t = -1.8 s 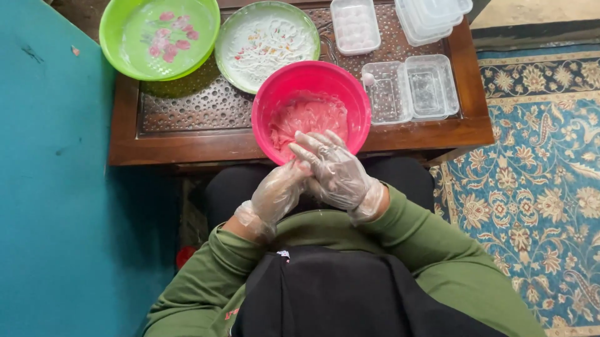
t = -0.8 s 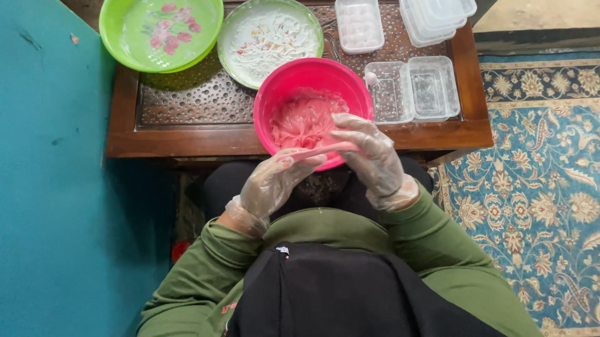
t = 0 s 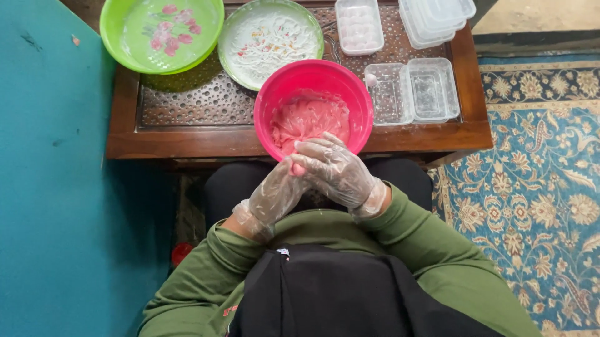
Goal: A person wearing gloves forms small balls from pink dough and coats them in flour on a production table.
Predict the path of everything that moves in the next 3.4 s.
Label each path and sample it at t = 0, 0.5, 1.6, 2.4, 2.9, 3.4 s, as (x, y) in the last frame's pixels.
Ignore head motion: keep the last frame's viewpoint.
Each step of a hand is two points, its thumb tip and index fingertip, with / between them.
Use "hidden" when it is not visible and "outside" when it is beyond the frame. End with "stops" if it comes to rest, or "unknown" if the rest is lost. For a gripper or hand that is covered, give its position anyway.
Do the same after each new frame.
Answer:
left hand: (294, 165)/(295, 169) (290, 164)/(308, 161) (290, 128)/(295, 128) (299, 113)/(317, 92) (299, 131)/(307, 92) (280, 145)/(284, 112)
right hand: (302, 179)/(291, 159) (295, 181)/(290, 156) (287, 175)/(278, 124) (285, 203)/(274, 146) (306, 153)/(285, 126) (301, 189)/(292, 125)

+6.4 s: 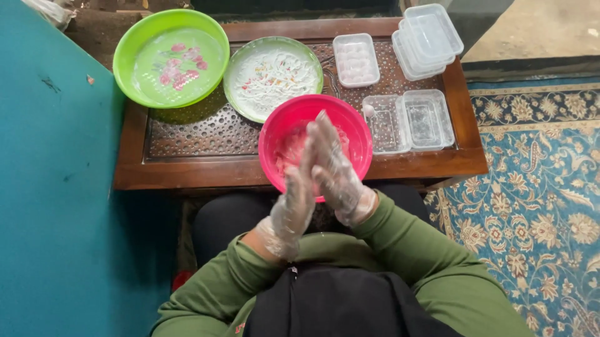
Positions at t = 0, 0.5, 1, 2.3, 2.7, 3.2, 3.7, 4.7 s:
small pink dough ball: hidden hidden hidden (286, 82) (295, 87) (281, 103) (290, 82) hidden
left hand: (298, 167)/(322, 141) (286, 143)/(307, 122) (306, 131)/(303, 98) (262, 143)/(243, 126) stops
right hand: (312, 176)/(305, 140) (320, 138)/(307, 117) (309, 143)/(285, 125) (289, 81)/(277, 63) (304, 83)/(303, 85) (291, 95)/(289, 95) (302, 67)/(302, 67) (293, 96)/(283, 77)

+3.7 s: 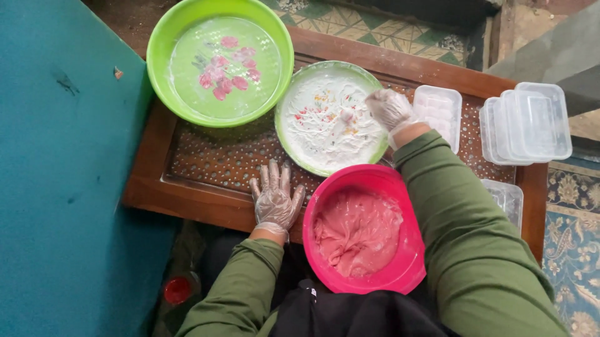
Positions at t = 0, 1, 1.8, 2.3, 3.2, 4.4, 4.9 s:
small pink dough ball: (347, 116) hidden (359, 117) (360, 122) (360, 131) (360, 133) (455, 150)
right hand: (365, 103)/(365, 101) (345, 133)/(340, 106) (365, 137)/(360, 124) (358, 137)/(350, 118) (387, 153)/(382, 140) (358, 133)/(363, 128) (458, 145)/(454, 139)

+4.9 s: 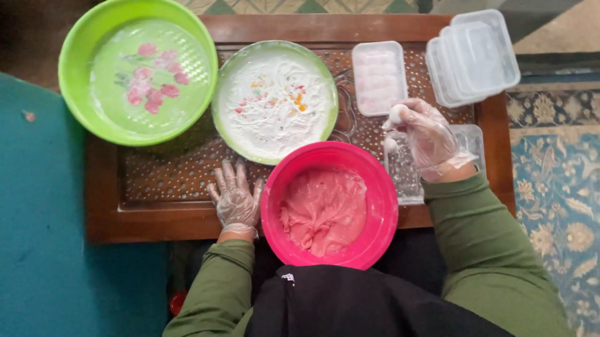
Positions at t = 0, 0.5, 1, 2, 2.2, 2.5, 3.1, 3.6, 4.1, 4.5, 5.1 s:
small pink dough ball: (397, 114) (401, 150) stops
left hand: (261, 183)/(241, 163) (258, 182)/(241, 162) (257, 184)/(240, 163) (244, 191)/(226, 172) (248, 214)/(241, 195) (312, 250)/(312, 234) (303, 269)/(299, 253) (316, 267)/(310, 270) (307, 254)/(300, 257) (309, 256)/(303, 259) (319, 277)/(306, 271)
right hand: (394, 110)/(391, 104) (403, 149)/(405, 154) (408, 146)/(399, 152) (385, 202)/(388, 202) (398, 200)/(401, 200) (367, 204)/(364, 195) (299, 227)/(303, 221) (317, 220)/(319, 207) (310, 215)/(313, 214) (330, 230)/(327, 200) (330, 207)/(332, 216)

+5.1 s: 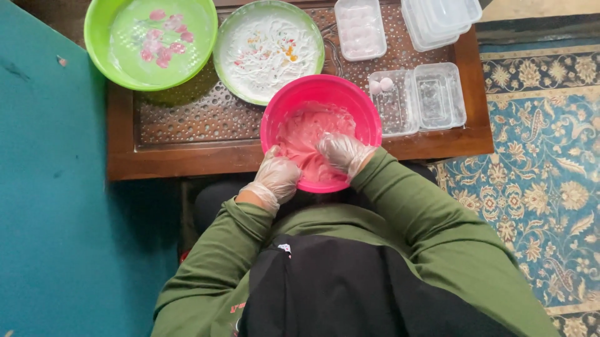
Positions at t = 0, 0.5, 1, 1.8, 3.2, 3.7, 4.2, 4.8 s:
stretchy piece of pink dough: hidden (350, 125) (340, 130) (371, 123) (337, 140) (318, 149) (335, 141) (320, 158)
left hand: (310, 182)/(299, 181) (316, 193)/(301, 177) (336, 153)/(329, 120) (317, 143)/(289, 150) (300, 137)/(308, 128) (320, 149)/(324, 150) (312, 149)/(314, 156) (323, 154)/(320, 162)
right hand: (319, 138)/(323, 150) (349, 131)/(346, 120) (340, 134)/(334, 118) (381, 116)/(366, 105) (336, 152)/(334, 155) (342, 144)/(337, 131) (362, 136)/(359, 133) (319, 178)/(318, 127)

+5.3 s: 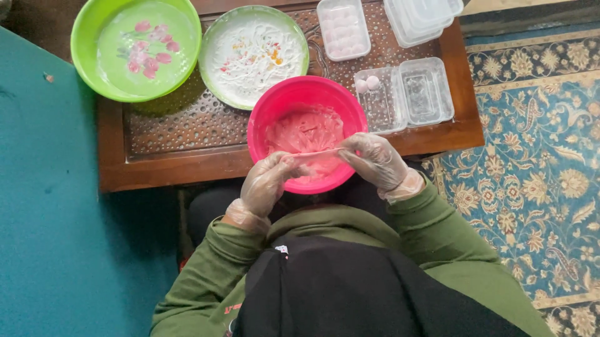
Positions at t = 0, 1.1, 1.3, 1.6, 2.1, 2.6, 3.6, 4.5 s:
stretchy piece of pink dough: (316, 154) (312, 166) (319, 161) (307, 169) (306, 168) (322, 160) (310, 173) (305, 171)
left hand: (299, 158)/(302, 164) (298, 166)/(307, 169) (294, 164)/(302, 164) (311, 167)/(317, 163) (309, 167)/(316, 164) (285, 167)/(292, 168) (301, 175)/(311, 175) (314, 175)/(321, 173)
right hand: (337, 153)/(336, 149) (315, 169)/(323, 166) (337, 157)/(342, 152) (310, 172)/(302, 155) (305, 183)/(301, 162) (342, 156)/(335, 154) (318, 177)/(315, 174) (305, 184)/(311, 172)

